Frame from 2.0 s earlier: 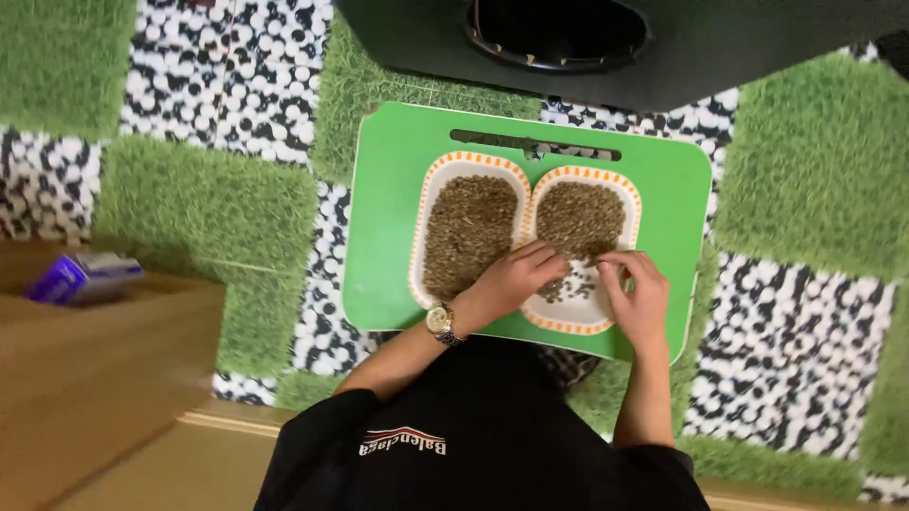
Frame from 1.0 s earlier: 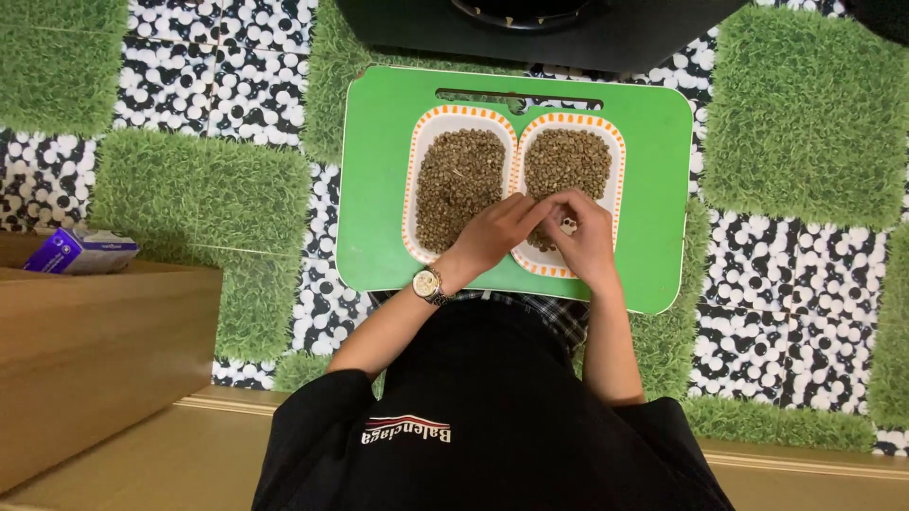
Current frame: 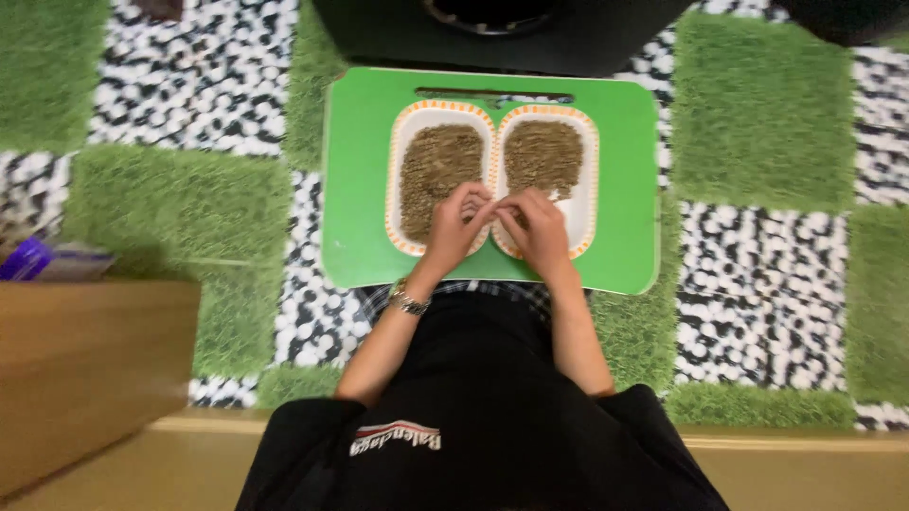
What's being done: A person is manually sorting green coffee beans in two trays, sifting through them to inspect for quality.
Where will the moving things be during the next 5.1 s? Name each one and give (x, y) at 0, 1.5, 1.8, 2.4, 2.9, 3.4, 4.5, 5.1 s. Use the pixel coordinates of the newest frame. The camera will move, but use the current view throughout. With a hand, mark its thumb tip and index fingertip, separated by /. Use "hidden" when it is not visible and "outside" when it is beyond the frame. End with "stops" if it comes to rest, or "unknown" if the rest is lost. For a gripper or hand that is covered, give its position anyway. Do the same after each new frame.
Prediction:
left hand: (494, 203)/(490, 196) (442, 214)/(439, 204) (444, 213)/(440, 206) (428, 214)/(416, 201) (424, 209)/(419, 195) (419, 200)/(421, 193) (416, 183)/(420, 174) (417, 181)/(419, 176)
right hand: (497, 213)/(499, 207) (498, 233)/(502, 224) (492, 223)/(499, 214) (437, 222)/(433, 195) (429, 208)/(426, 190) (427, 201)/(427, 196) (428, 180)/(424, 175) (453, 183)/(456, 179)

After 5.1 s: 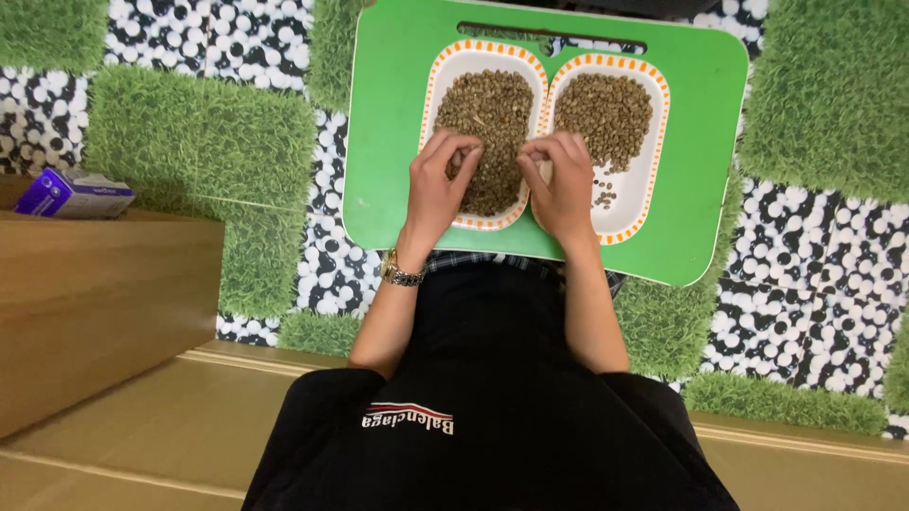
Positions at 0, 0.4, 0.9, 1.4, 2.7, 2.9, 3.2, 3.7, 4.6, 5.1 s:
left hand: (479, 149)/(482, 144) (488, 167)/(491, 165) (507, 184)/(514, 183) (506, 182)/(513, 180) (493, 182)/(503, 181) (491, 178)/(501, 182) (488, 178)/(490, 183) (501, 190)/(497, 193) (366, 164)/(361, 177) (360, 165)/(356, 180)
right hand: (517, 156)/(522, 151) (575, 168)/(585, 163) (508, 181)/(517, 185) (540, 176)/(546, 173) (500, 185)/(499, 180) (498, 186)/(499, 183) (499, 184)/(504, 184) (499, 187)/(507, 188) (710, 207)/(709, 219) (703, 214)/(699, 229)

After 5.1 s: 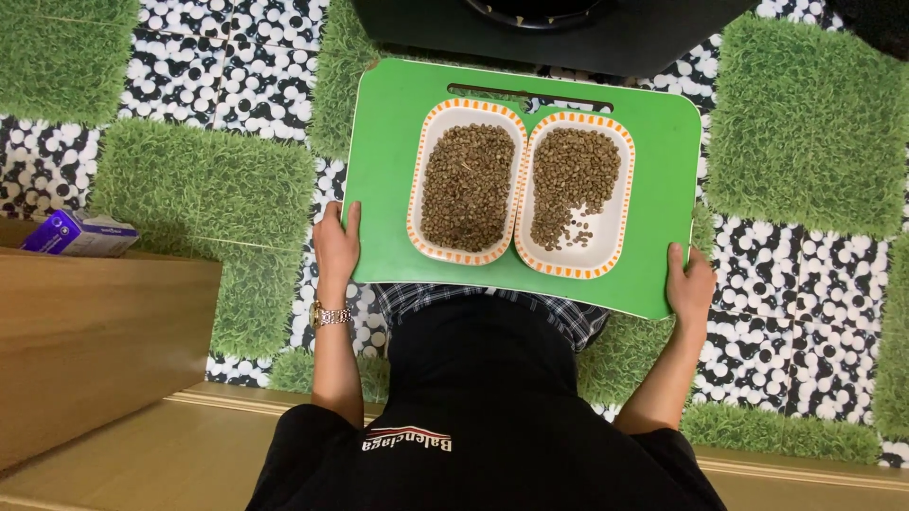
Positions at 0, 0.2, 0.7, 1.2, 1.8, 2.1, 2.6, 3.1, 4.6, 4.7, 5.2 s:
left hand: (356, 203)/(351, 217) (357, 204)/(352, 219) (357, 208)/(351, 221) (368, 204)/(355, 193) (452, 220)/(447, 194) (453, 217)/(452, 192) (456, 214)/(463, 193) (461, 202)/(463, 186) (466, 208)/(471, 204) stops
right hand: (673, 244)/(672, 258) (675, 243)/(672, 261) (674, 243)/(675, 257) (674, 240)/(700, 231) (478, 197)/(483, 174) (478, 203)/(478, 187) (470, 211)/(465, 197) (469, 198)/(463, 191) (475, 207)/(470, 200) (475, 207)/(471, 199) (481, 211)/(479, 205)

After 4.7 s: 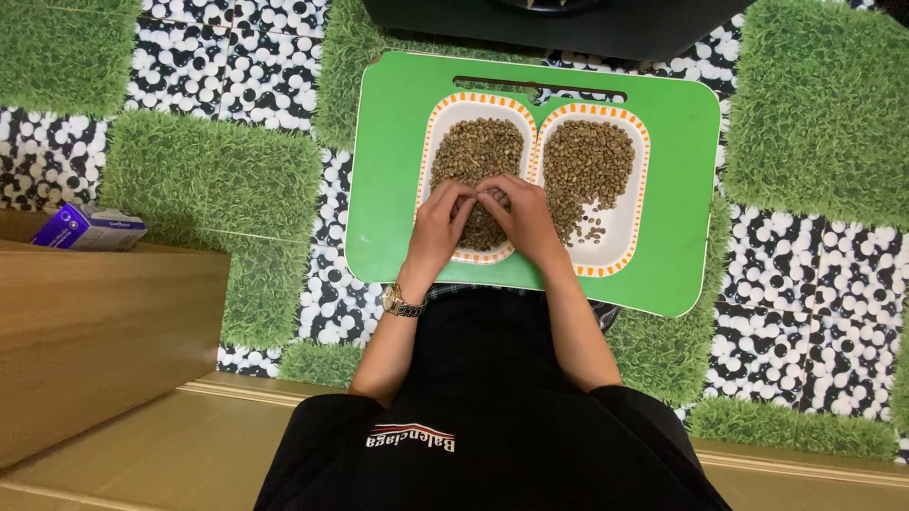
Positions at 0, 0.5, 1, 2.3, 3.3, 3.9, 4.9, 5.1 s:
left hand: (474, 200)/(477, 196) (475, 202)/(476, 197) (467, 196)/(475, 193) (471, 196)/(481, 198) (504, 217)/(497, 224) (447, 186)/(455, 180) (457, 183)/(465, 172) (457, 182)/(463, 174)
right hand: (482, 197)/(478, 189) (488, 201)/(487, 195) (569, 197)/(570, 193) (560, 202)/(564, 196) (502, 214)/(509, 212) (552, 198)/(565, 199) (537, 202)/(548, 199) (539, 204)/(549, 201)

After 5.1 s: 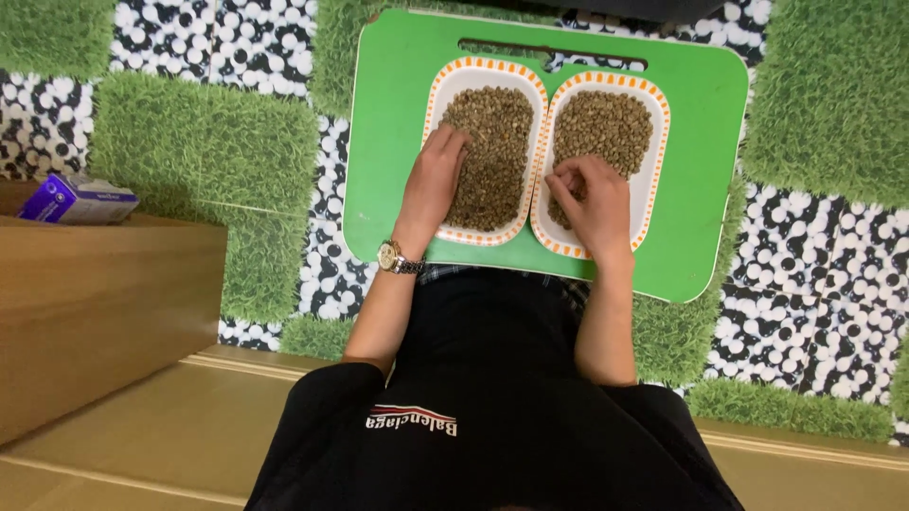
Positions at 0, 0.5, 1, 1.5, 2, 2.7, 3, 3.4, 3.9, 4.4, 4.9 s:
left hand: (464, 154)/(470, 145) (470, 156)/(472, 154) (509, 185)/(515, 179) (517, 189)/(525, 187) (526, 192)/(528, 193) (565, 212)/(567, 209) (569, 220)/(570, 213) (505, 159)/(511, 150) (506, 154)/(515, 147) (507, 154)/(519, 146) (511, 157)/(515, 156)
right hand: (549, 180)/(560, 177) (548, 184)/(557, 180) (512, 200)/(514, 181) (525, 195)/(521, 186) (528, 196)/(534, 191) (590, 184)/(599, 179) (582, 183)/(591, 177) (577, 186)/(582, 179) (567, 189)/(570, 181) (563, 191)/(568, 183) (549, 198)/(553, 188)

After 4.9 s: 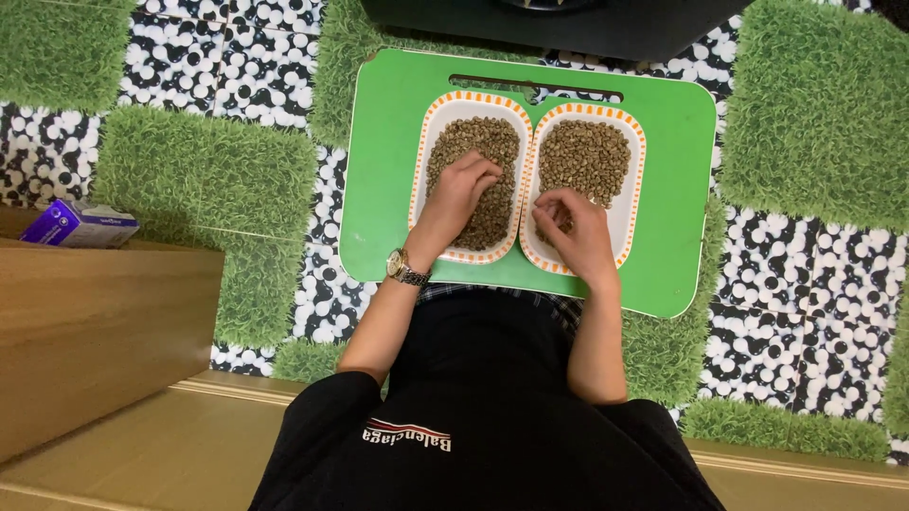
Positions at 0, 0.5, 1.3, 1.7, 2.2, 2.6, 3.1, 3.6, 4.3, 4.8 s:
left hand: (497, 177)/(502, 176) (477, 150)/(480, 141) (467, 136)/(505, 124) (542, 180)/(554, 156) (548, 189)/(564, 163) (546, 192)/(565, 166) (543, 191)/(563, 164) (535, 188)/(557, 167) (513, 178)/(549, 169) (516, 180)/(540, 168)
right hand: (535, 215)/(539, 206) (534, 214)/(537, 206) (533, 211)/(538, 203) (532, 202)/(547, 198) (559, 199)/(569, 193) (567, 195)/(573, 189) (548, 200)/(556, 192) (530, 207)/(536, 196) (514, 209)/(513, 201) (512, 211)/(513, 204)

